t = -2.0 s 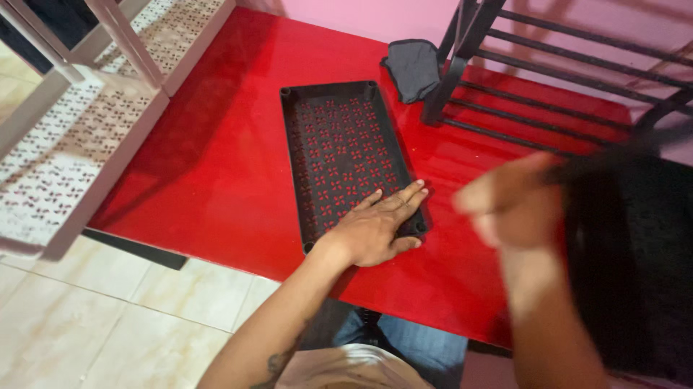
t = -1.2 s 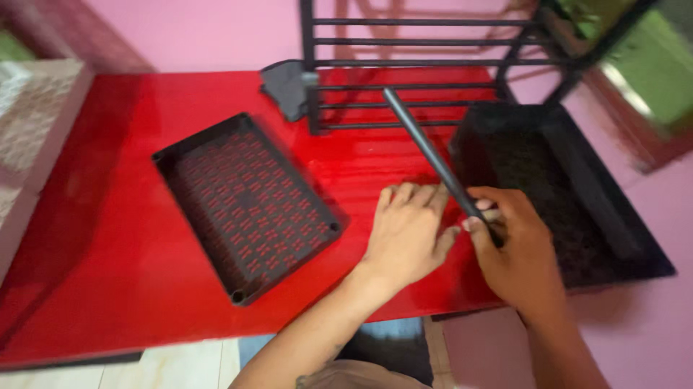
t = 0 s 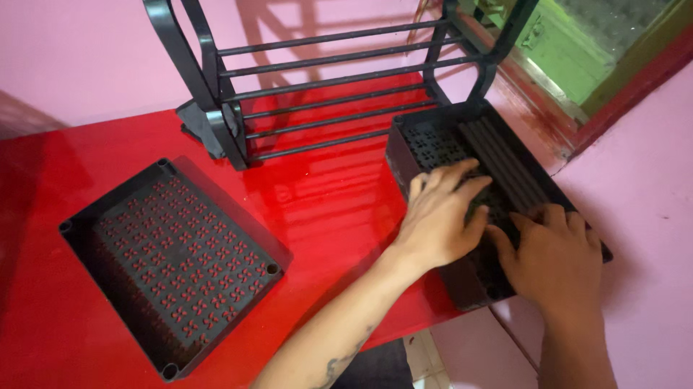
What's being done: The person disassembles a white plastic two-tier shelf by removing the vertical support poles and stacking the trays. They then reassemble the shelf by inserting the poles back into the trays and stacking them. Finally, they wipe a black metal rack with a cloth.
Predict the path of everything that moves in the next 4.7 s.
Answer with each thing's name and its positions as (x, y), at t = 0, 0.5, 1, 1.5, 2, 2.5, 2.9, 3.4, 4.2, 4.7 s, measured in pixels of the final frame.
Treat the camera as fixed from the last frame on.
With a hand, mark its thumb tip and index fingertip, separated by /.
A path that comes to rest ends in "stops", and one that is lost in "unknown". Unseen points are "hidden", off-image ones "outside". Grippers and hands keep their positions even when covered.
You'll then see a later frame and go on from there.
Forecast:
black perforated tray: (173, 263) (173, 263) (205, 262) (381, 246) (499, 202) (505, 196) (504, 192) (495, 187) stops
stack of black trays: (487, 194) (487, 194) (487, 194) (487, 194) (487, 194) (487, 194) (487, 194) (487, 194) (487, 194) (427, 224)
left hand: (479, 212)/(481, 175) (238, 308)/(212, 280) (217, 361)/(139, 330) outside/(322, 309) (496, 334)/(473, 243) (518, 328)/(501, 251) (514, 323)/(472, 229) (500, 335)/(445, 222) (393, 227)/(406, 215) (397, 150)/(387, 149)
right hand: (494, 230)/(516, 214) (289, 301)/(282, 268) (277, 294)/(277, 282) (500, 298)/(498, 278) (595, 299)/(605, 276) (596, 290)/(621, 260) (593, 287)/(624, 256) (556, 313)/(609, 295) (396, 303)/(407, 275) (501, 310)/(503, 303)

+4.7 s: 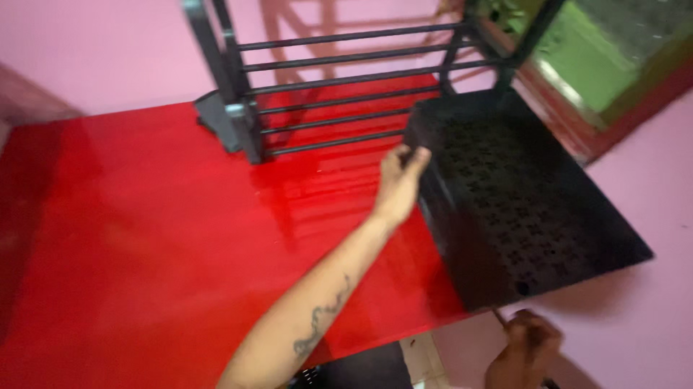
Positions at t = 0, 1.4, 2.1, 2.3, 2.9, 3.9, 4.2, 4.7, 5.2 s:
black perforated tray: (520, 189) (298, 237) (49, 194) (44, 162) (48, 95) (53, 80) (52, 77) (72, 65) (72, 65)
stack of black trays: (446, 229) (270, 317) (73, 267) (76, 226) (83, 154) (84, 134) (88, 135) (74, 139) (74, 139)
left hand: (424, 152)/(412, 151) (127, 263)/(192, 236) (46, 274)/outside (39, 240)/outside (71, 165)/outside (82, 152)/outside (85, 156)/outside (22, 283)/outside outside
right hand: (519, 321)/(521, 314) (427, 266)/(425, 238) (198, 263)/(198, 197) (184, 218)/(192, 175) (163, 153)/(176, 120) (164, 138)/(176, 111) (164, 136)/(179, 111) (150, 164)/(166, 131) (63, 308)/(52, 269)

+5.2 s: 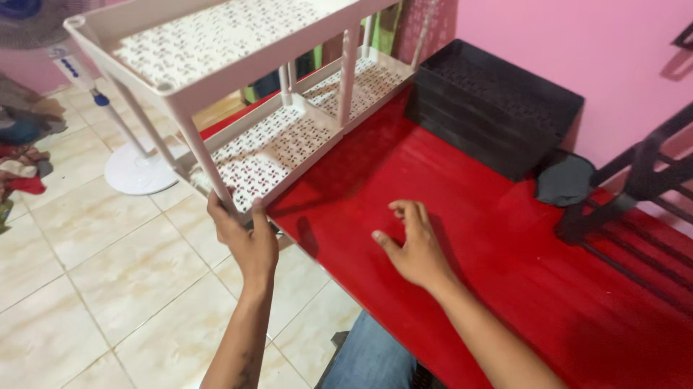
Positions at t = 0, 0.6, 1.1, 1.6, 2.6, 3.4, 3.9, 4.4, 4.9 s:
white perforated tray: (222, 38) (320, 95) (448, 124) (484, 121) outside (653, 149) (621, 144) stops
white perforated tray: (265, 157) (323, 222) (421, 259) (434, 231) (524, 266) (524, 266) (490, 242) (479, 238) (480, 238)
white plastic pole: (141, 121) (342, 256) (452, 296) (512, 272) (667, 320) (635, 311) (615, 292) (616, 301) (620, 296)
white plastic pole: (285, 84) (217, 127) (322, 150) (343, 149) (538, 225) stops
white plastic pole: (346, 81) hidden hidden (402, 155) (587, 206) stops
white plastic pole: (206, 162) (454, 194) outside stops
left hand: (264, 199)/(214, 188) (445, 280)/(423, 220) (514, 388)/(533, 371) (482, 281)/(490, 291) outside outside (539, 314)/(548, 287) (532, 337)/(525, 329) (531, 338)/(525, 328)
right hand: (378, 233)/(394, 204) (446, 242)/(445, 222) (499, 237)/(500, 227) (527, 238)/(531, 229) outside/(678, 265) (639, 291)/(616, 282) (564, 281)/(546, 308) (570, 291)/(557, 323) (574, 287)/(561, 322)

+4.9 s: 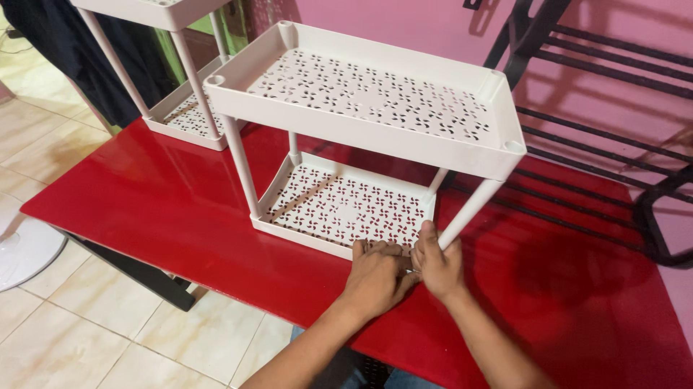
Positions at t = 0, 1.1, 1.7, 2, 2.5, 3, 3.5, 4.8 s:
white perforated tray: (366, 99) (366, 99) (364, 115) (367, 109) (355, 97) (345, 110) (345, 110) (307, 99)
white perforated tray: (349, 211) (340, 202) (344, 213) (344, 213) (344, 213) (344, 213) (323, 211) (301, 207)
white plastic pole: (461, 219) (447, 222) (460, 231) (453, 231) (442, 246) (387, 207) (317, 230) hidden
white plastic pole: (241, 168) (241, 168) (241, 168) (241, 168) (241, 168) (241, 168) (241, 168) (217, 246)
left hand: (416, 280)/(411, 274) (408, 271)/(404, 253) (482, 169)/(486, 169) (479, 151)/(485, 145) (440, 150)/(456, 159) (350, 233)/(333, 202) (308, 251)/(298, 243) (269, 188)/(254, 143)
right hand: (431, 225)/(434, 257) (421, 230)/(429, 258) (419, 254)/(421, 250) (418, 268)/(416, 274) (412, 287)/(424, 290) (409, 248)/(415, 233) (338, 242)/(334, 225) (279, 188)/(257, 175)

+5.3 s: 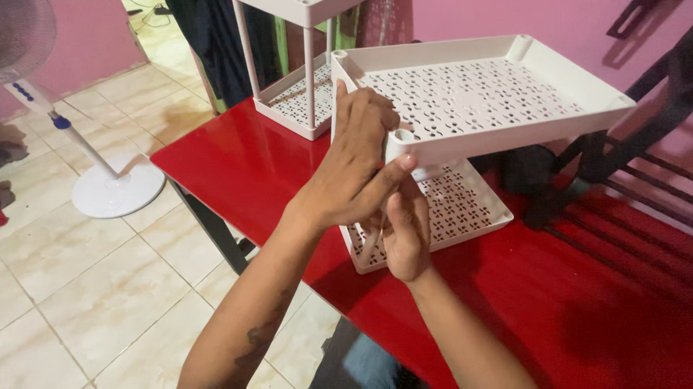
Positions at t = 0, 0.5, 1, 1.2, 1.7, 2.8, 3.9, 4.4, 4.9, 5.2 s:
white perforated tray: (474, 99) (465, 104) (465, 104) (465, 104) (465, 104) (465, 104) (465, 104) (465, 104) (464, 128) (463, 118)
white perforated tray: (433, 207) (419, 211) (419, 208) (419, 209) (417, 208) (423, 209) (413, 222) (414, 233) (415, 232) (400, 228)
white plastic pole: (377, 221) (392, 223) (389, 215) (391, 215) (392, 207) (392, 200) (398, 210) (370, 208) (369, 206) (382, 199)
white plastic pole: (335, 146) (335, 146) (335, 146) (335, 146) (335, 146) (335, 146) (335, 146) (335, 146) (329, 157) (338, 181)
left hand: (414, 158)/(399, 123) (357, 256)/(376, 236) (370, 279)/(368, 252) (370, 276)/(368, 250) (373, 277)/(370, 251) (371, 275)/(367, 247) (365, 266)/(364, 256) (374, 259)/(368, 255) (359, 226)/(351, 212) (384, 236)/(371, 220)
right hand: (396, 200)/(374, 200) (354, 246)/(358, 258) (362, 231)/(373, 262) (364, 229)/(375, 260) (361, 226)/(374, 257) (363, 220)/(379, 251) (433, 212)/(431, 198) (410, 195)/(414, 176) (407, 201)/(411, 185) (394, 214)/(405, 193)

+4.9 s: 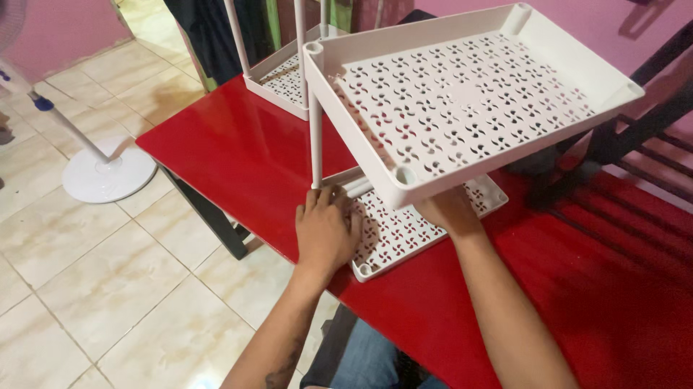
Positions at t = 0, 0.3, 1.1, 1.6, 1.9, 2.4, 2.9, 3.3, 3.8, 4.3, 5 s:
white perforated tray: (466, 103) (466, 90) (482, 95) (491, 102) (496, 106) (488, 116) stops
white perforated tray: (412, 216) (396, 213) (404, 240) (404, 240) (403, 224) (424, 220) (413, 219) (408, 223) (401, 210) (400, 212) (406, 211)
white plastic pole: (355, 184) (366, 181) (373, 219) stops
white plastic pole: (363, 190) (376, 184) (376, 228) stops
white plastic pole: (315, 138) (323, 167) (341, 198) (340, 183) (343, 182) (365, 196) (356, 208) (339, 221) (319, 211) (313, 208) (322, 215)
left hand: (354, 210)/(345, 197) (380, 221)/(366, 205) (362, 146)/(376, 138) (358, 199)/(366, 189) (347, 230)/(354, 213) (362, 237)/(356, 228) (365, 248)/(361, 232) (362, 261)/(358, 232) (364, 265)/(360, 248) stops
right hand: (403, 183)/(407, 166) (390, 198)/(401, 175) (388, 154)/(440, 146) (408, 180)/(451, 172) (415, 223)/(449, 211) (366, 255)/(369, 246) (366, 263)/(367, 257) (352, 223)/(348, 213) (341, 203)/(359, 230) (335, 204)/(359, 234) (328, 215)/(352, 243)

